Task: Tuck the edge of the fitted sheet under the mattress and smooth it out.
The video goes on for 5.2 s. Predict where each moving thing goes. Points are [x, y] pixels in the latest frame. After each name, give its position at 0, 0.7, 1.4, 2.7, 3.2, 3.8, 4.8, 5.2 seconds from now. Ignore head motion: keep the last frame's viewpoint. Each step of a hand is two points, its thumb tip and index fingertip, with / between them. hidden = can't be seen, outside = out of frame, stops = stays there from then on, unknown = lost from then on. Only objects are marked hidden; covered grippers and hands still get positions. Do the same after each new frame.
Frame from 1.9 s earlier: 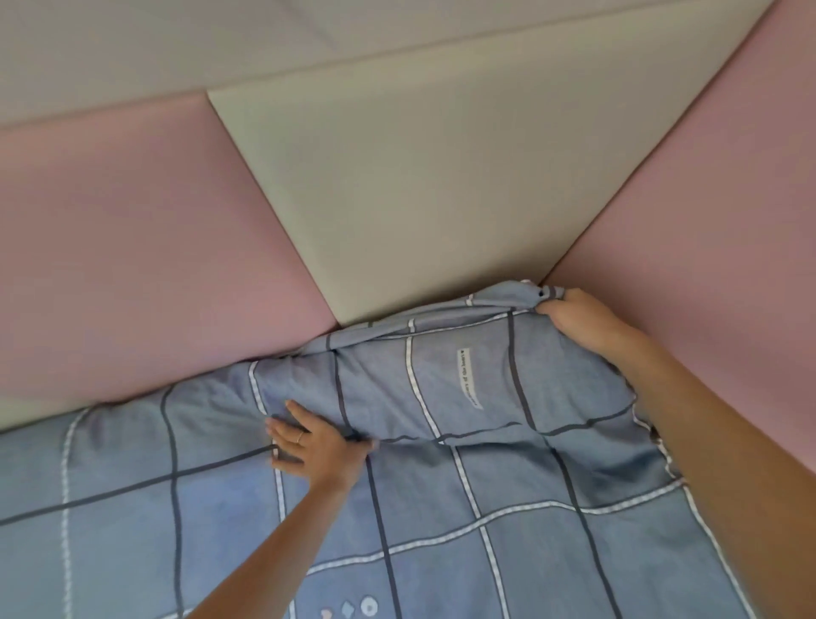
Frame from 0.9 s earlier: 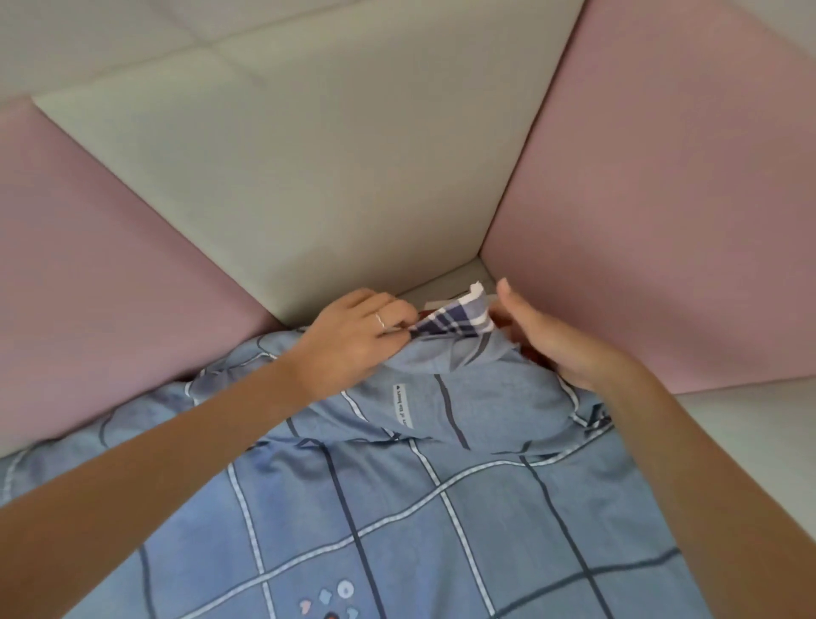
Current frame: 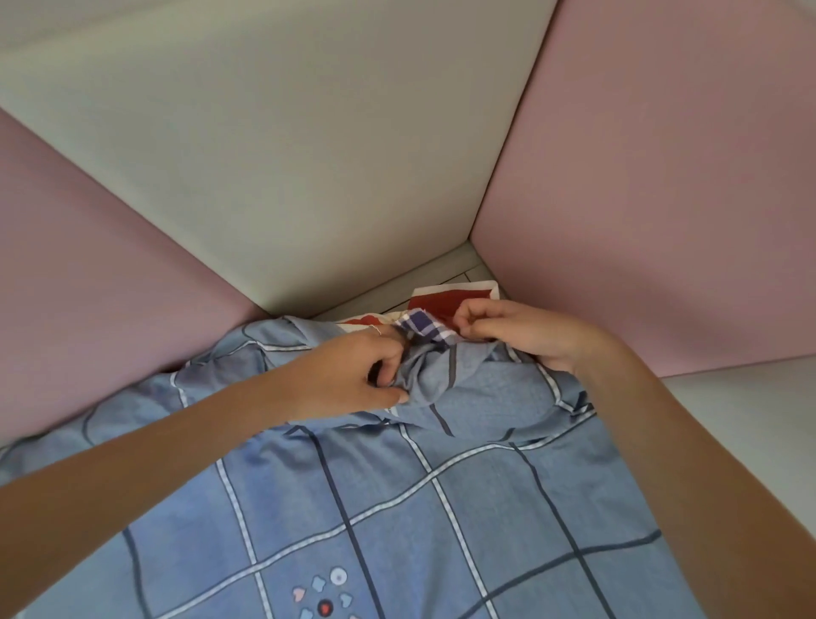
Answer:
blue plaid bed sheet: [376, 491] [370, 502] [377, 472] [383, 507] [385, 524] [363, 451] [320, 452] [323, 474]
left hand: [406, 398]/[384, 379] [444, 394]/[423, 411] [458, 217]/[466, 203] [475, 467]/[476, 356] [477, 449]/[474, 376] [471, 309]/[462, 292] [242, 465]/[230, 429] [239, 472]/[226, 443]
right hand: [458, 337]/[465, 339] [446, 286]/[437, 332] [453, 326]/[450, 336] [446, 345]/[460, 356] [489, 292]/[484, 288] [499, 192]/[492, 272] [362, 273]/[370, 259] [315, 344]/[325, 308]

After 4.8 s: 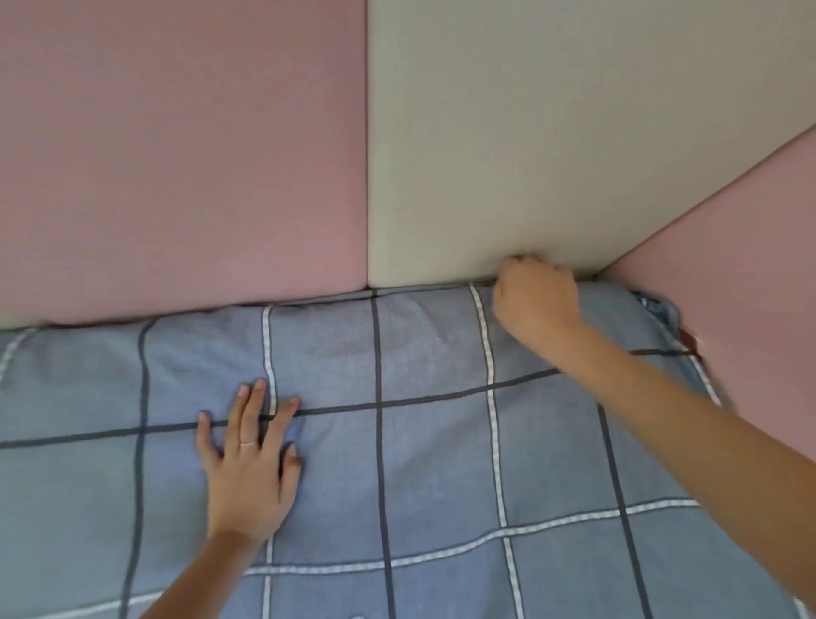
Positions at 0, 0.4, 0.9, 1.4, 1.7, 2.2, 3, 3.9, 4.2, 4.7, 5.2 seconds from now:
blue plaid bed sheet: [376, 459] [368, 486] [340, 451] [343, 450] [330, 523] [330, 503] [339, 484] [354, 519] [350, 521] [369, 529] [395, 461]
left hand: [288, 443]/[287, 396] [283, 451]/[276, 411] [321, 391]/[304, 315] [335, 336]/[314, 355] [327, 432]/[292, 415] [314, 335]/[299, 360] [303, 393]/[308, 392] [360, 529]/[366, 437] [348, 522]/[365, 449] [355, 468]/[336, 462] [370, 380]/[363, 354]
right hand: [493, 275]/[500, 263] [416, 334]/[427, 299] [415, 377]/[412, 291] [413, 380]/[403, 341] [384, 475]/[406, 397] [372, 380]/[401, 405] [386, 387]/[406, 379] [390, 363]/[374, 312] [414, 401]/[423, 393] [433, 411]/[453, 372] [517, 351]/[520, 349]

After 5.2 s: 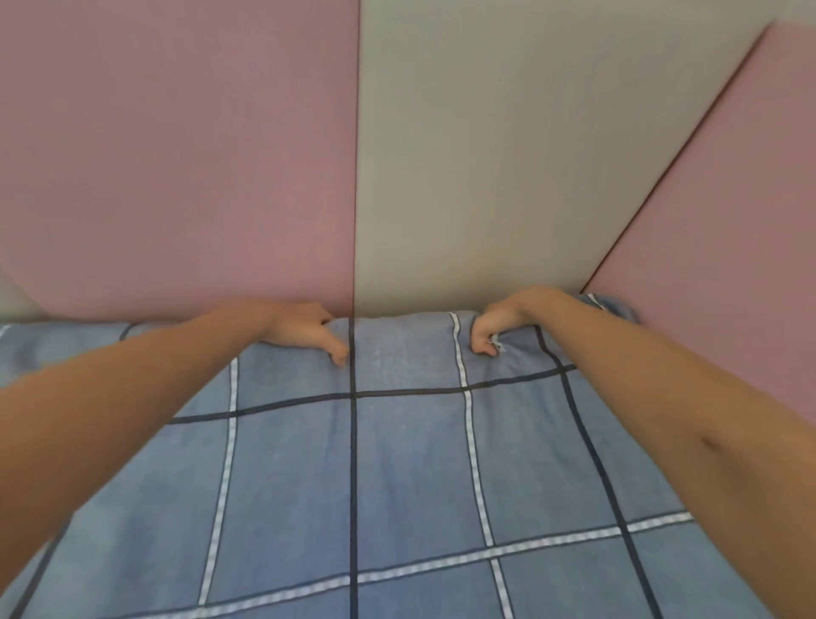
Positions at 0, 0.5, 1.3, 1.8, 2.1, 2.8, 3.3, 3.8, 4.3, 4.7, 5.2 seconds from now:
blue plaid bed sheet: [370, 472] [388, 488] [412, 502] [410, 503] [416, 505] [419, 494] [411, 483] [376, 567] outside outside hidden
left hand: [348, 362]/[343, 358] [340, 359]/[320, 338] [355, 396]/[343, 378] [382, 433]/[345, 375] [379, 438]/[344, 377] [386, 434]/[347, 372] [371, 421]/[366, 381] [241, 494]/[231, 453] outside outside unknown
right hand: [489, 361]/[491, 357] [473, 368]/[484, 346] [498, 335]/[506, 315] [561, 315]/[576, 331] [580, 312]/[591, 305] [589, 291]/[572, 292] [572, 321]/[565, 313] [626, 437]/[645, 391] outside unknown

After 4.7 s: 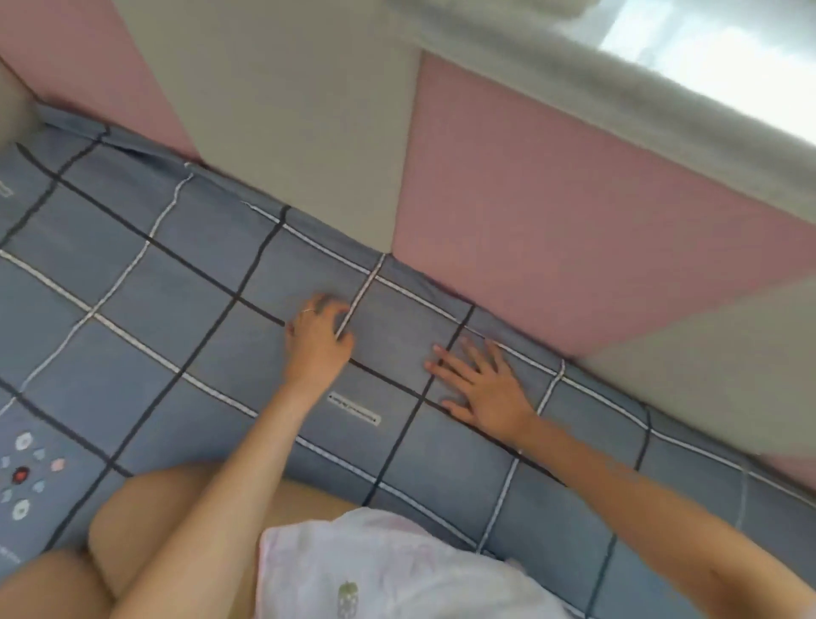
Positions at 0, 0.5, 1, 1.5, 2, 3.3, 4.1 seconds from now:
blue plaid bed sheet: [255, 370] [453, 445] [501, 455] [507, 456] [500, 462] [273, 391] [74, 283]
left hand: [342, 334]/[343, 310] [462, 370]/[499, 331] [463, 367]/[489, 352] [509, 383]/[499, 359] [542, 375]/[512, 351] [254, 350]/[268, 342] [161, 275]/[166, 223]
right hand: [440, 398]/[434, 362] [506, 379]/[531, 360] [574, 391]/[583, 385] [586, 405]/[597, 393] [546, 399]/[565, 379] [334, 305]/[351, 264] [238, 244]/[241, 204]

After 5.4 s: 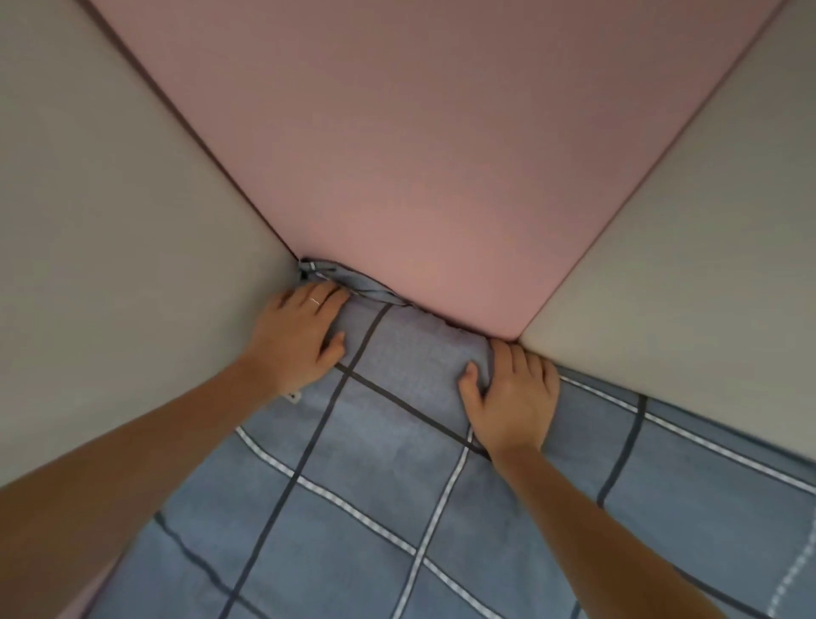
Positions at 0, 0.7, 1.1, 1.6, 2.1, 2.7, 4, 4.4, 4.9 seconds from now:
blue plaid bed sheet: [395, 472] [393, 476] [387, 474] [394, 464] [374, 464] [457, 547] [479, 578] [397, 586] outside
left hand: [339, 338]/[336, 305] [351, 338]/[346, 305] [357, 327]/[360, 295] [365, 297]/[359, 300] [356, 294]/[341, 307] [439, 382]/[414, 328] [442, 540]/[457, 525] outside outside
right hand: [473, 364]/[494, 352] [479, 366]/[496, 350] [469, 363]/[486, 369] [445, 371]/[475, 362] [464, 372]/[490, 375] [503, 403]/[511, 364] [755, 493]/[779, 465] outside outside/[152, 605]

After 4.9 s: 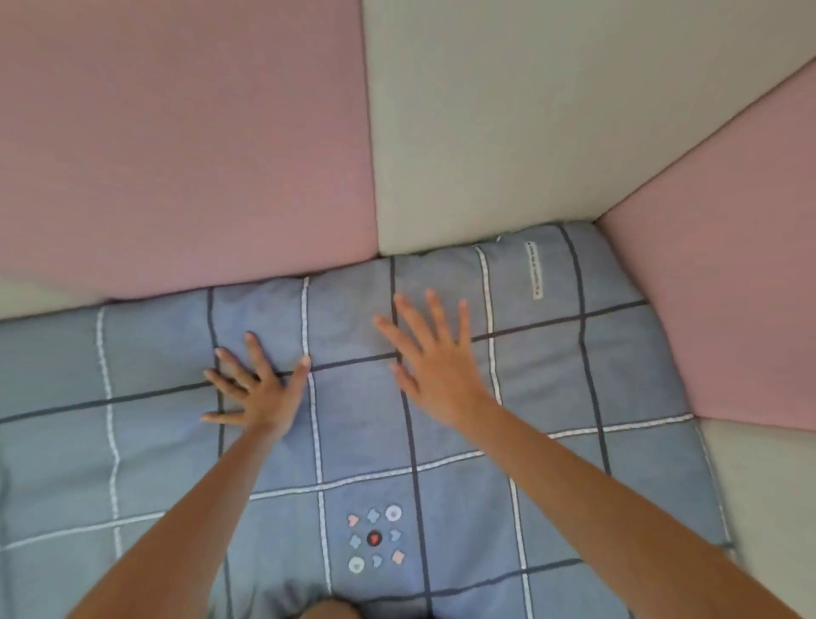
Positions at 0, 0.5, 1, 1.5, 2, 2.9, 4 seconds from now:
blue plaid bed sheet: [363, 440] [335, 438] [332, 450] [350, 438] [332, 446] [322, 427] [329, 529]
left hand: [312, 355]/[248, 335] [261, 402]/[157, 420] [274, 387]/[165, 421] [278, 384]/[171, 423] [274, 383]/[168, 420] [278, 385]/[170, 420] [308, 558]/[268, 519]
right hand: [395, 362]/[385, 314] [460, 286]/[504, 247] [465, 238]/[520, 240] [538, 232]/[562, 228] [526, 232]/[565, 226] [356, 415]/[359, 364] [358, 484]/[351, 435]

